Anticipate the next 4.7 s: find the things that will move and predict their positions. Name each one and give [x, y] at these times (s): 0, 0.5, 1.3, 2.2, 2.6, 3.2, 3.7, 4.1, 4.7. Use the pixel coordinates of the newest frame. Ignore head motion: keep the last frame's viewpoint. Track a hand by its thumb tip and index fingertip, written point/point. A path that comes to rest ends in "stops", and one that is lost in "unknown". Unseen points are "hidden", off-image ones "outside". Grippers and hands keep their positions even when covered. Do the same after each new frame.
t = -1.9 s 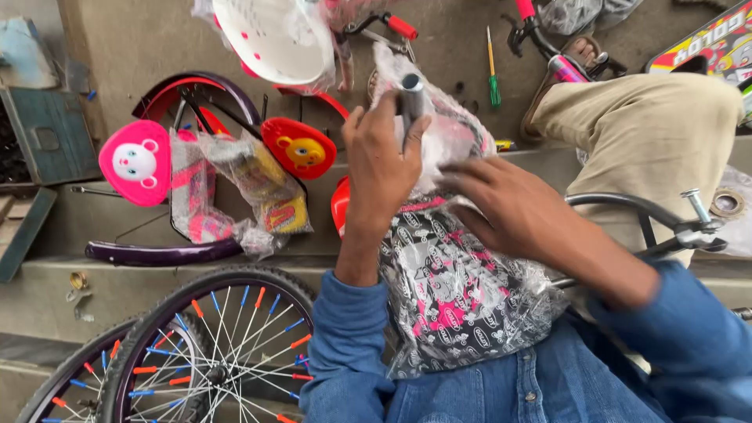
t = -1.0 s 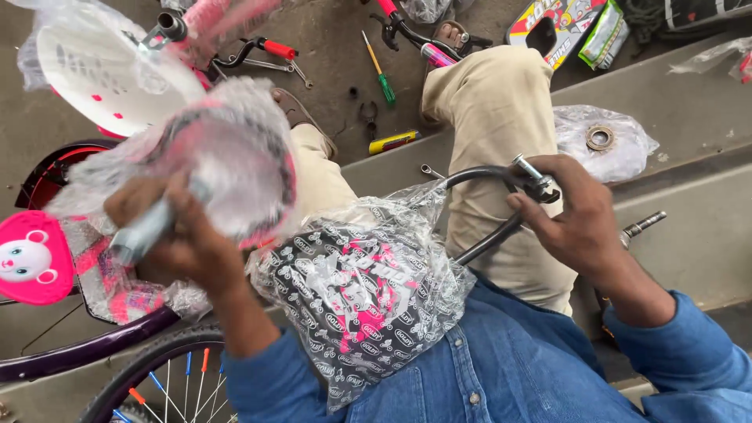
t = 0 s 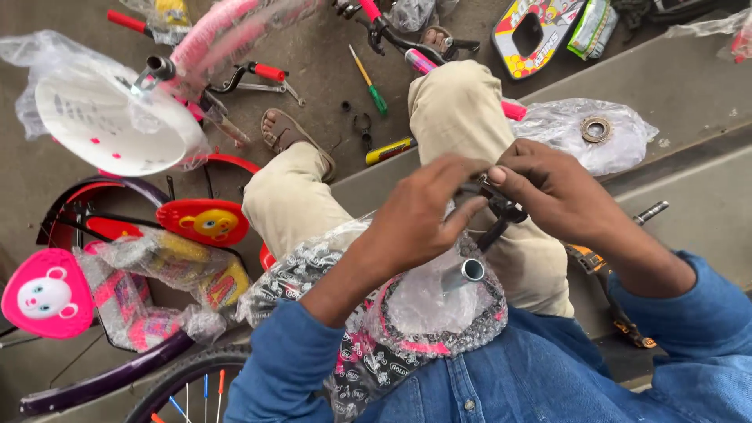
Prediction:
black patterned cushion on curved black metal frame: [329, 288] [338, 260] [321, 265] [319, 269] [330, 275] [332, 264] [335, 270] [352, 262] [343, 271]
silver clamp bolt: [493, 190] [502, 196] [501, 203] [496, 203] [504, 208] [505, 195] [489, 221] [478, 225] [485, 230]
left hand: [483, 203]/[488, 167] [494, 204]/[497, 185] [496, 204]/[494, 197] [499, 185]/[486, 212] [495, 197]/[490, 192] [489, 193]/[485, 196] [479, 215]/[480, 207] [471, 198]/[455, 232] [477, 201]/[457, 247]
right hand: [494, 181]/[496, 191] [519, 214]/[532, 199] [517, 225]/[536, 197] [516, 216]/[520, 199] [534, 209]/[539, 202] [534, 195]/[538, 188] [510, 229]/[513, 215] [495, 242]/[499, 229] [506, 247]/[512, 231]

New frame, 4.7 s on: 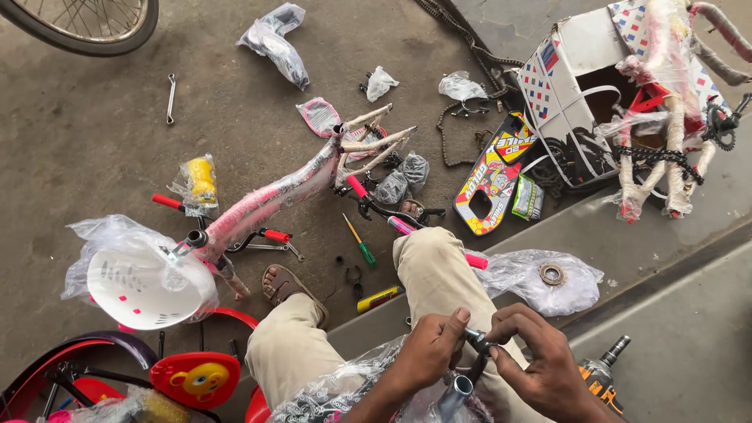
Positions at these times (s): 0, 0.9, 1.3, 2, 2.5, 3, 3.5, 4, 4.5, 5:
bubble-wrapped pink bicycle saddle with metal post: [437, 409] [437, 409] [437, 409] [437, 409] [437, 409] [437, 409] [437, 409] [437, 409] [437, 409] [446, 391]
black patterned cushion on curved black metal frame: [347, 390] [347, 399] [341, 395] [338, 400] [330, 415] [337, 398] [337, 398] [337, 398] [337, 398] [343, 396]
silver clamp bolt: [472, 337] [479, 337] [469, 330] [463, 328] [472, 304] [478, 284] [472, 299] [478, 308] hidden hidden
left hand: [462, 312]/[451, 356] [471, 324]/[466, 331] [455, 301]/[451, 343] [443, 299]/[456, 316] [453, 295]/[470, 309] [462, 275]/[471, 286] [462, 287]/[470, 283] [470, 295]/[476, 285] [450, 337]/[454, 321] [475, 374]/[450, 361]
right hand: [494, 353]/[495, 337] [500, 352]/[501, 338] [509, 350]/[507, 335] [454, 336]/[461, 305] [468, 324]/[467, 298] [523, 290]/[509, 284] [530, 311]/[518, 307] [532, 323]/[516, 314] [501, 353]/[504, 306] [481, 331]/[464, 288]

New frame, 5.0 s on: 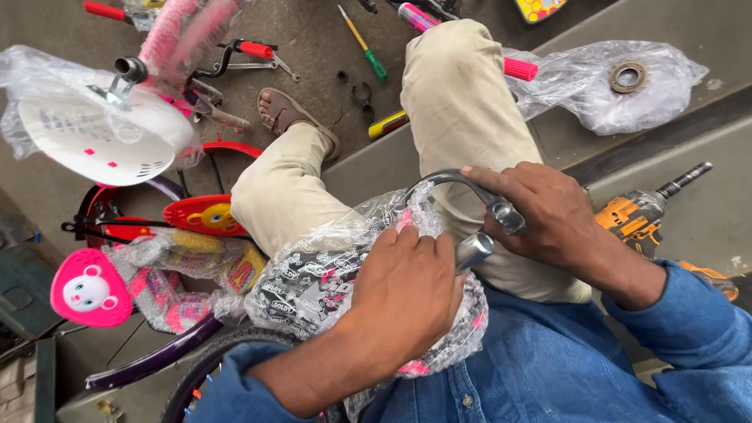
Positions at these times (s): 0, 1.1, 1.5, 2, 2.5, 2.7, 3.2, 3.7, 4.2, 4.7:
bubble-wrapped pink bicycle saddle with metal post: [432, 288] [379, 202] [371, 210] [381, 211] [390, 199] [394, 222] [421, 252] [417, 256] [411, 200] [429, 158]
black patterned cushion on curved black metal frame: [329, 276] [304, 243] [298, 264] [305, 271] [332, 289] [318, 280] [291, 268] [289, 260] [310, 278] [314, 290]
left hand: [467, 279]/[438, 260] [449, 221]/[433, 216] [433, 198]/[423, 208] [444, 203]/[425, 198] [402, 186]/[395, 168] [410, 210]/[390, 180] [452, 266]/[391, 217] [413, 245]/[407, 246] [431, 207]/[394, 167] [443, 164]/[410, 132]
right hand: [487, 218]/[468, 167] [496, 208]/[491, 155] [483, 217]/[479, 146] [474, 217]/[479, 171] [472, 213]/[480, 171] [471, 213]/[478, 162] [467, 233]/[471, 173] [460, 238]/[474, 176] [466, 210]/[475, 159] [471, 215]/[481, 154]

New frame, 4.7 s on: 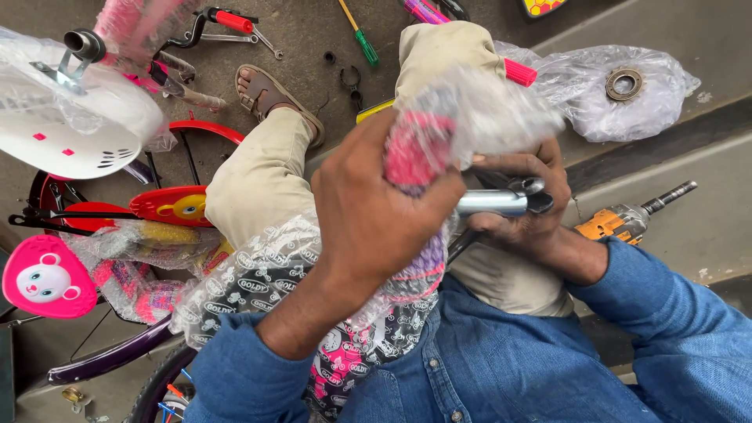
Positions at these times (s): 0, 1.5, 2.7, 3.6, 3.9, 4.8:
bubble-wrapped pink bicycle saddle with metal post: [435, 165] [376, 251] [379, 234] [370, 243] [368, 245] [365, 234]
black patterned cushion on curved black metal frame: [300, 294] [286, 290] [313, 306] [304, 309] stops
left hand: [451, 174]/[416, 135] [431, 266]/[452, 273] [374, 246]/[335, 208] [347, 221]/[323, 206] [346, 222]/[318, 205] [383, 260]/[325, 190]
right hand: [472, 224]/[485, 157] [460, 258]/[486, 195] [490, 239]/[480, 198] [472, 247]/[526, 191] [525, 247]/[525, 225] [543, 230]/[543, 224]

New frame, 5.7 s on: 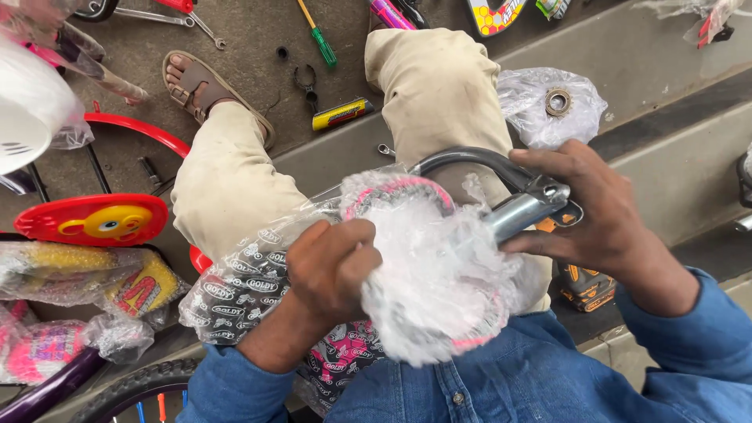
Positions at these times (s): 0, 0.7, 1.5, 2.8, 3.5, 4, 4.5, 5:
bubble-wrapped pink bicycle saddle with metal post: [429, 264] [556, 294] [565, 259] [705, 235] [705, 235] [578, 269] [583, 269] [566, 276]
black patterned cushion on curved black metal frame: [282, 300] [364, 323] [349, 299] [456, 286] stops
silver clamp bolt: hidden hidden hidden [560, 151] [589, 173] [537, 215] [533, 238] [528, 259]
left hand: [405, 270]/[374, 248] [439, 272]/[393, 263] [489, 280]/[444, 191] [693, 195]/[491, 53] [717, 325]/[554, 128] [562, 284]/[552, 249] [571, 280]/[541, 221] [564, 290]/[534, 229]
right hand: [505, 247]/[526, 151] [577, 265]/[524, 170] [583, 253]/[560, 186] [679, 186]/[677, 161] [613, 156]/[596, 134] [553, 208]/[529, 185] [542, 233]/[532, 226] [537, 245]/[502, 233]

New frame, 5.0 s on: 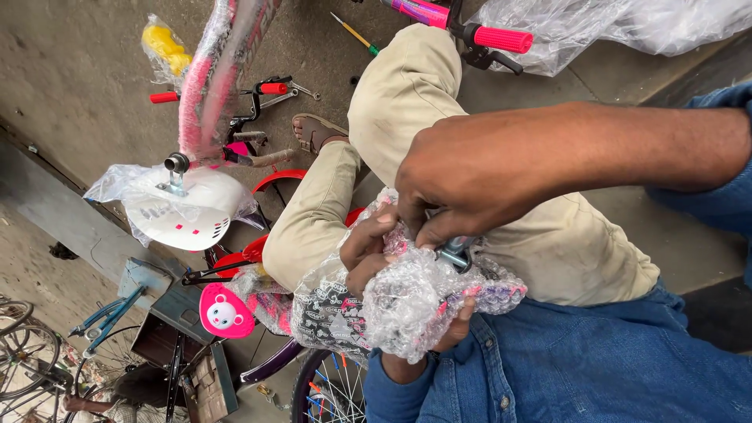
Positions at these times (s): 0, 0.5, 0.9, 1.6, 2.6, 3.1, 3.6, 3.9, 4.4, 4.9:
bubble-wrapped pink bicycle saddle with metal post: [429, 288] [422, 292] [424, 293] [431, 293] [430, 293] [430, 293] [430, 293] [430, 293] [430, 293] [406, 259]
silver clamp bolt: [452, 256] [453, 258] [453, 259] [453, 259] [428, 249] [413, 241] [438, 258] [426, 274] [461, 233] [455, 235]
left hand: [476, 287]/[399, 249] [460, 291]/[382, 241] [460, 307]/[400, 247] [466, 315]/[422, 262] [408, 255]/[414, 234] [388, 232]/[396, 217] [411, 230]/[410, 178] [409, 242]/[413, 184] [360, 382]/[362, 181] [431, 272]/[395, 217]
right hand: [430, 252]/[413, 241] [433, 260]/[427, 234] [553, 233]/[543, 214] [493, 275]/[479, 257] [469, 273]/[480, 252] [459, 248]/[471, 229] [454, 251]/[423, 232] [457, 256]/[431, 249] [484, 246]/[476, 225] [473, 250]/[469, 229]

